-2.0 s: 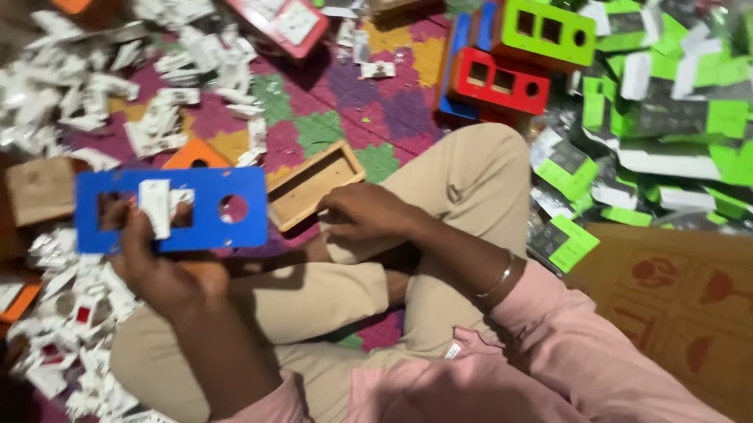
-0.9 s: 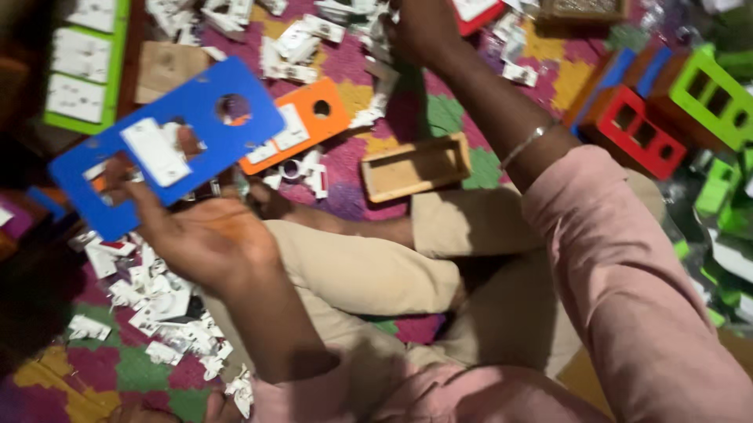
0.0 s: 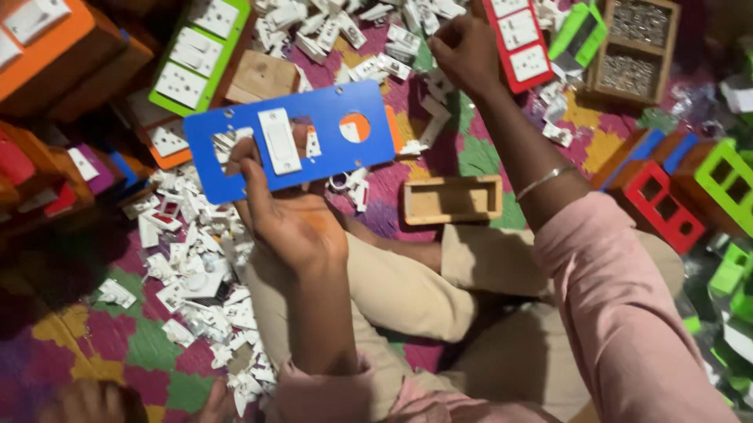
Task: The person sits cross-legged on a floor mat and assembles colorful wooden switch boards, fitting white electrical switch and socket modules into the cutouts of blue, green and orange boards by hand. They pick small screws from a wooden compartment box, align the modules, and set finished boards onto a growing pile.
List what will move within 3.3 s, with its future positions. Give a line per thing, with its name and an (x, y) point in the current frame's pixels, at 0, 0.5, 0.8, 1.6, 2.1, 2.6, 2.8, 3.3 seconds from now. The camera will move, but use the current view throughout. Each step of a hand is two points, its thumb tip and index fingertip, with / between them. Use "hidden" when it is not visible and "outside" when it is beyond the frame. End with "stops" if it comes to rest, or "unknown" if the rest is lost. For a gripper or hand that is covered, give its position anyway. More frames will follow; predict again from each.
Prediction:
blue faceplate with cutouts: (291, 141) (271, 141) (271, 139) (396, 159) (481, 259) (492, 267) (496, 276) (483, 244)
white switch module: hidden hidden hidden (573, 164) (501, 289) (510, 295) (510, 311) (569, 297)
left hand: (244, 166)/(246, 139) (217, 173)/(224, 144) (220, 174)/(224, 147) (341, 148)/(366, 117) (451, 232)/(479, 203) (485, 265)/(492, 218) (475, 259)/(496, 226) (450, 251)/(456, 202)
right hand: (433, 39)/(441, 38) (414, 18)/(422, 7) (380, 18)/(376, 8) (559, 183)/(573, 160) (521, 307)/(505, 274) (526, 312)/(521, 289) (525, 328)/(528, 305) (561, 310)/(581, 294)

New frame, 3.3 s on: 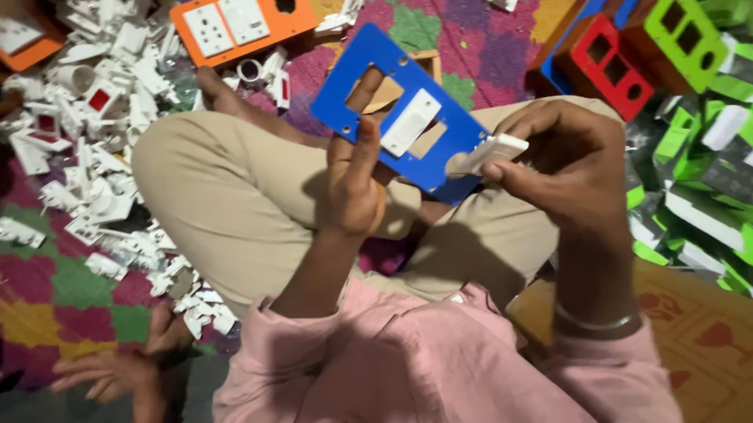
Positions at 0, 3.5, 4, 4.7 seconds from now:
blue faceplate with cutouts: (406, 115) (266, 108) (315, 109) (388, 67)
white switch module: (492, 153) hidden hidden (418, 73)
green-faced wooden switch board: (686, 42) (8, 345) outside hidden
left hand: (366, 123)/(375, 73) (116, 295)/(95, 275) (254, 172)/(247, 135) (410, 109)/(376, 32)
right hand: (485, 168)/(504, 147) (53, 289)/(55, 250) (104, 210)/(59, 141) (425, 116)/(447, 47)

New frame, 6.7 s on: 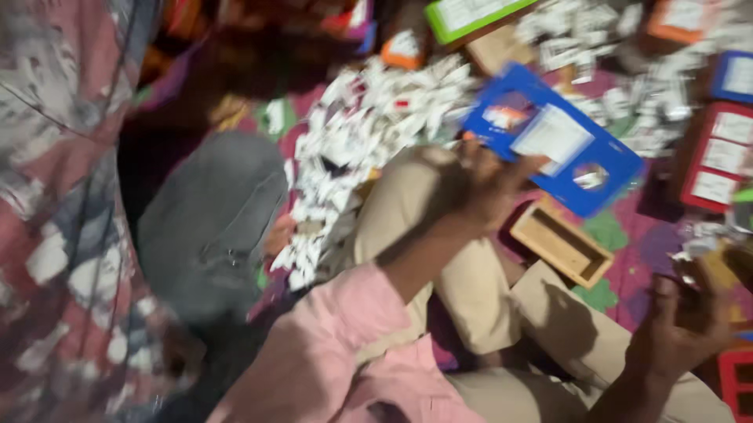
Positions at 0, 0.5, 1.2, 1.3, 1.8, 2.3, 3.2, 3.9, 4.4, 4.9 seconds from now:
blue faceplate with cutouts: (551, 140) (551, 150) (505, 163) (502, 163) (500, 172) (520, 184) (578, 233) (575, 248) (567, 253) (573, 252)
white switch module: (562, 146) (561, 162) (509, 178) (504, 179) (498, 187) (526, 201) (581, 256) (574, 271) (567, 265) (573, 263)
left hand: (552, 170)/(557, 155) (540, 171)/(537, 147) (502, 178)/(513, 141) (500, 178)/(510, 142) (495, 184)/(501, 140) (516, 210)/(520, 161) (565, 261)/(588, 230) (556, 276)/(581, 256) (556, 271)/(585, 249) (561, 268)/(587, 243)
right hand: (664, 281)/(693, 268) (582, 296)/(612, 274) outside unknown

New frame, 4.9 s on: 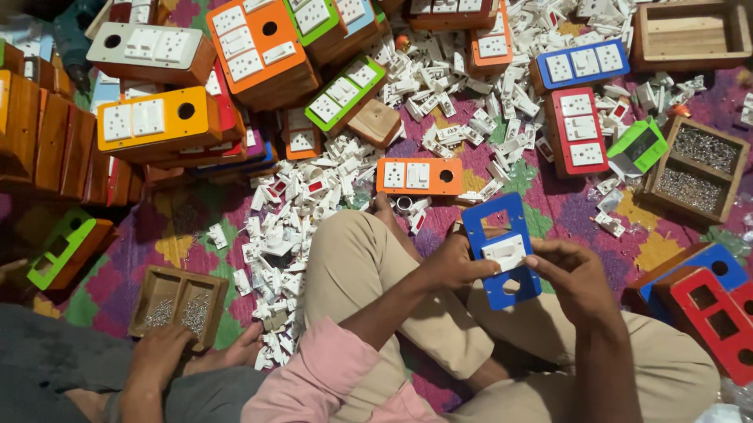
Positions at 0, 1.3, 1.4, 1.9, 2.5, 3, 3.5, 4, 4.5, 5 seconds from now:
blue faceplate with cutouts: (501, 250) (502, 246) (503, 247) (495, 247) (485, 247) (481, 241) (477, 245) (447, 236) (405, 241) (399, 249)
white switch module: (506, 260) (505, 255) (505, 256) (496, 256) (486, 254) (483, 248) (479, 251) (458, 245) (413, 251) (406, 260)
left hand: (495, 268)/(508, 238) (492, 263)/(508, 235) (491, 263)/(508, 232) (486, 262)/(503, 237) (477, 258)/(493, 235) (474, 252)/(490, 230) (468, 253)/(485, 231) (444, 244)/(434, 222) (406, 246)/(411, 208) (402, 253)/(403, 221)
right hand: (528, 262)/(527, 245) (529, 258)/(526, 246) (526, 256)/(525, 245) (520, 256)/(517, 248) (507, 259)/(507, 252) (503, 250)/(497, 238) (499, 252)/(496, 246) (511, 264)/(508, 250) unknown

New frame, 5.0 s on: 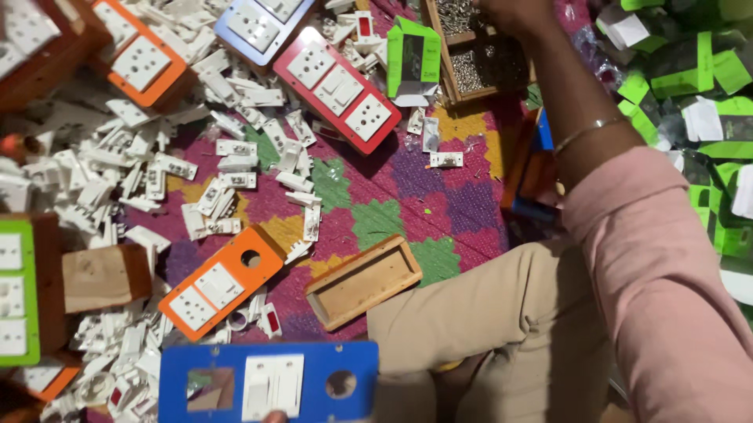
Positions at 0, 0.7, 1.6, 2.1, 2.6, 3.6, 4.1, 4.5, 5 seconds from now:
blue faceplate with cutouts: (269, 383) (279, 311) (242, 364) (240, 338) (270, 299) (292, 282) (298, 264) (294, 270) (298, 280)
white switch module: (287, 385) (292, 308) (275, 319) (265, 297) (281, 297) (293, 292) (297, 287) (290, 290) (297, 294)
left hand: (275, 389)/(250, 341) (280, 334)/(250, 304) (273, 344)/(263, 316) (266, 327)/(245, 291) (274, 327)/(246, 285) (289, 317)/(262, 276) (294, 308)/(274, 276) (289, 312)/(275, 283) (294, 317)/(271, 285)
right hand: outside (380, 314)/(370, 295) outside (283, 409)/(248, 411) (333, 345)/(348, 307) (353, 257)/(342, 243) (359, 231)/(347, 218) (354, 237)/(338, 223) (363, 256)/(346, 235)

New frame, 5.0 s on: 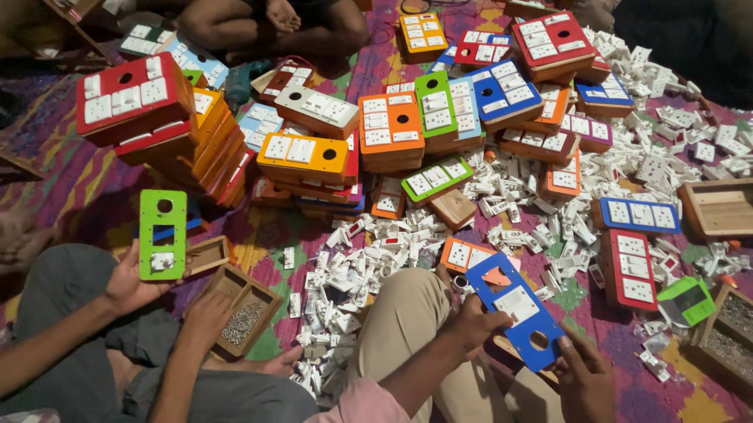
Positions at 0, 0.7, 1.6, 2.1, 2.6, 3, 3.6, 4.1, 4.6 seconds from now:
blue faceplate with cutouts: (519, 310) (538, 326) (505, 332) (478, 320) (502, 324) (574, 356) (565, 326) (527, 313) (535, 304)
white switch module: (521, 311) (540, 324) (500, 332) (476, 320) (502, 324) (567, 355) (555, 330) (525, 315) (537, 305)
left hand: (509, 317)/(511, 295) (531, 345)/(548, 299) (481, 345)/(503, 342) (455, 335)/(475, 329) (475, 336)/(501, 336) (538, 366)/(565, 366) (543, 344)/(548, 325) (521, 320)/(517, 301) (530, 324)/(522, 297)
right hand: (564, 344)/(561, 327) (581, 352)/(568, 343) (559, 323)/(562, 302) (465, 279)/(599, 140) unknown

